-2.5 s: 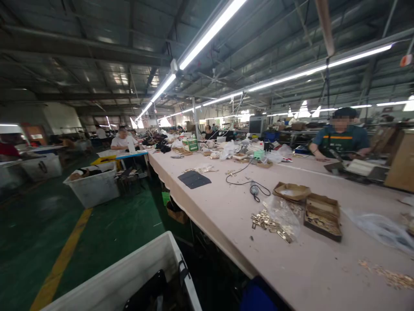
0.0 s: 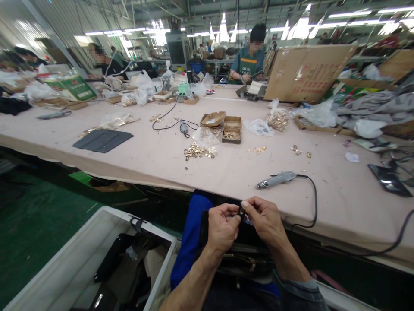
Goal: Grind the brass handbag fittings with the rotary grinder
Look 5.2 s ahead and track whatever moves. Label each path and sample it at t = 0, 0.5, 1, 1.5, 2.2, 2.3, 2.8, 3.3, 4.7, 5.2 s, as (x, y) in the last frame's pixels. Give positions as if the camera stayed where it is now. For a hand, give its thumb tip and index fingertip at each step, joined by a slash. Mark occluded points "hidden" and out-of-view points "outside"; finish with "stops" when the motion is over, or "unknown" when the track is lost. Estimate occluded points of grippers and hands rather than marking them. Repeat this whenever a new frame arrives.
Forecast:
dark handbag with brass trim: (239, 262) (240, 262) (240, 261) (242, 268) (206, 237) (203, 235) (200, 230) (200, 236) (231, 260) (231, 261)
small brass fitting: hidden hidden hidden hidden hidden hidden hidden (201, 161) (230, 208) (231, 209)
right hand: (243, 203)/(243, 210) (244, 201)/(244, 210) (241, 205)/(244, 214) (239, 199)/(242, 214) (219, 166)/(223, 170) (215, 161)/(217, 162) (206, 157)/(206, 158) (204, 164)/(204, 165) (232, 205)/(231, 202) (232, 205)/(231, 201)

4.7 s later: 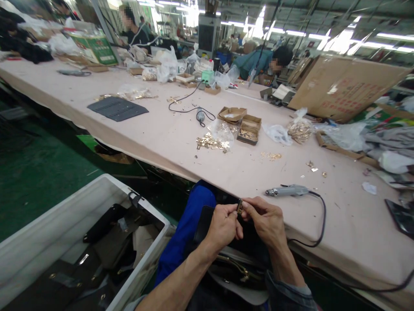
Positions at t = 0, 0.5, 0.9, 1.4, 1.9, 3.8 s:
grey rotary grinder: (289, 191) (289, 191) (289, 191) (289, 191) (289, 191) (302, 166)
left hand: (240, 212)/(250, 218) (241, 211)/(249, 219) (244, 212)/(246, 223) (242, 213)/(246, 225) (244, 207)/(244, 220) unknown
right hand: (245, 204)/(241, 201) (243, 204)/(241, 201) (246, 207)/(239, 200) (245, 210)/(236, 204) (242, 205)/(236, 206) (308, 156)/(306, 163)

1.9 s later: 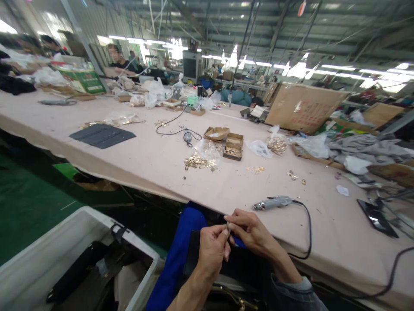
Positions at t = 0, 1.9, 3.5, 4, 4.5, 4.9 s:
grey rotary grinder: (274, 203) (283, 177) (276, 176) (276, 177) (283, 180) (280, 201)
dark handbag with brass trim: (232, 283) hidden hidden hidden (241, 239) (237, 279)
small brass fitting: (228, 226) hidden hidden hidden (232, 213) (233, 218)
right hand: (230, 224)/(225, 225) (285, 167)/(285, 174) (275, 168)/(278, 172) (276, 167)/(278, 173) (285, 168)/(286, 175) (277, 186)/(282, 193)

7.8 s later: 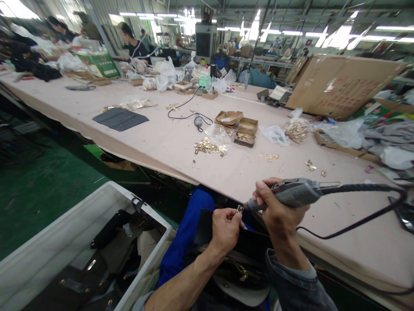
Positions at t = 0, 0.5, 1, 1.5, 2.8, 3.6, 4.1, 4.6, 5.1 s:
grey rotary grinder: (286, 195) (272, 198) (367, 211) (336, 203) (290, 167) (290, 167) (295, 172) (286, 198) (280, 201)
dark handbag with brass trim: (234, 263) (236, 271) (237, 267) (240, 258) (244, 219) (244, 219) (243, 237) (235, 257) (235, 259)
small brass fitting: (239, 209) (242, 217) (239, 210) (239, 202) (236, 196) (234, 196) (233, 199) (235, 204) (236, 205)
left hand: (241, 213)/(245, 224) (245, 222)/(247, 235) (244, 213)/(245, 218) (241, 209)/(242, 204) (240, 196)/(238, 207) (238, 196)/(237, 207) (237, 200)/(238, 208) (236, 209)/(242, 213) (236, 210)/(241, 213)
right hand: (257, 182)/(264, 184) (242, 198)/(249, 196) (336, 202)/(344, 197) (326, 186)/(331, 190) (291, 158)/(295, 164) (292, 157)/(294, 163) (294, 161)/(298, 165) (281, 187)/(286, 188) (273, 188)/(279, 189)

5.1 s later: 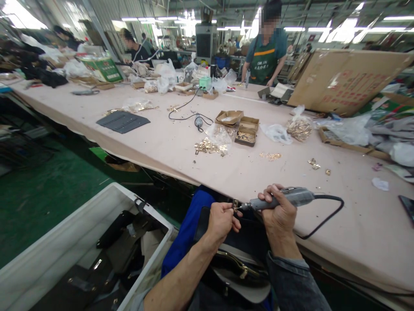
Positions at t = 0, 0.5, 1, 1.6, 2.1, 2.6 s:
grey rotary grinder: (279, 200) (280, 200) (281, 200) (280, 200) (273, 199) (269, 197)
dark handbag with brass trim: (234, 260) (234, 261) (234, 262) (233, 262) (233, 265) (234, 276)
small brass fitting: (235, 205) (235, 204) (235, 205) (235, 204) (236, 207) (239, 218)
left hand: (236, 210)/(241, 214) (239, 210)/(242, 212) (239, 210)/(241, 212) (239, 209)/(242, 213) (235, 217)/(243, 217) (241, 222)/(245, 223)
right hand: (272, 188)/(279, 189) (271, 188)/(278, 188) (273, 189)/(278, 189) (267, 188)/(273, 189) (249, 193)/(255, 193) (245, 209)/(249, 203)

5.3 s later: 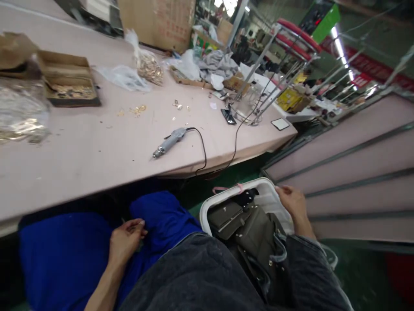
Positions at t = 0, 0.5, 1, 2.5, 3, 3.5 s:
olive handbag with wrapped handles: (249, 235) (249, 234) (255, 230) hidden hidden (133, 250)
right hand: (274, 187)/(279, 188) (238, 219)/(241, 219) (262, 204)/(262, 203) unknown

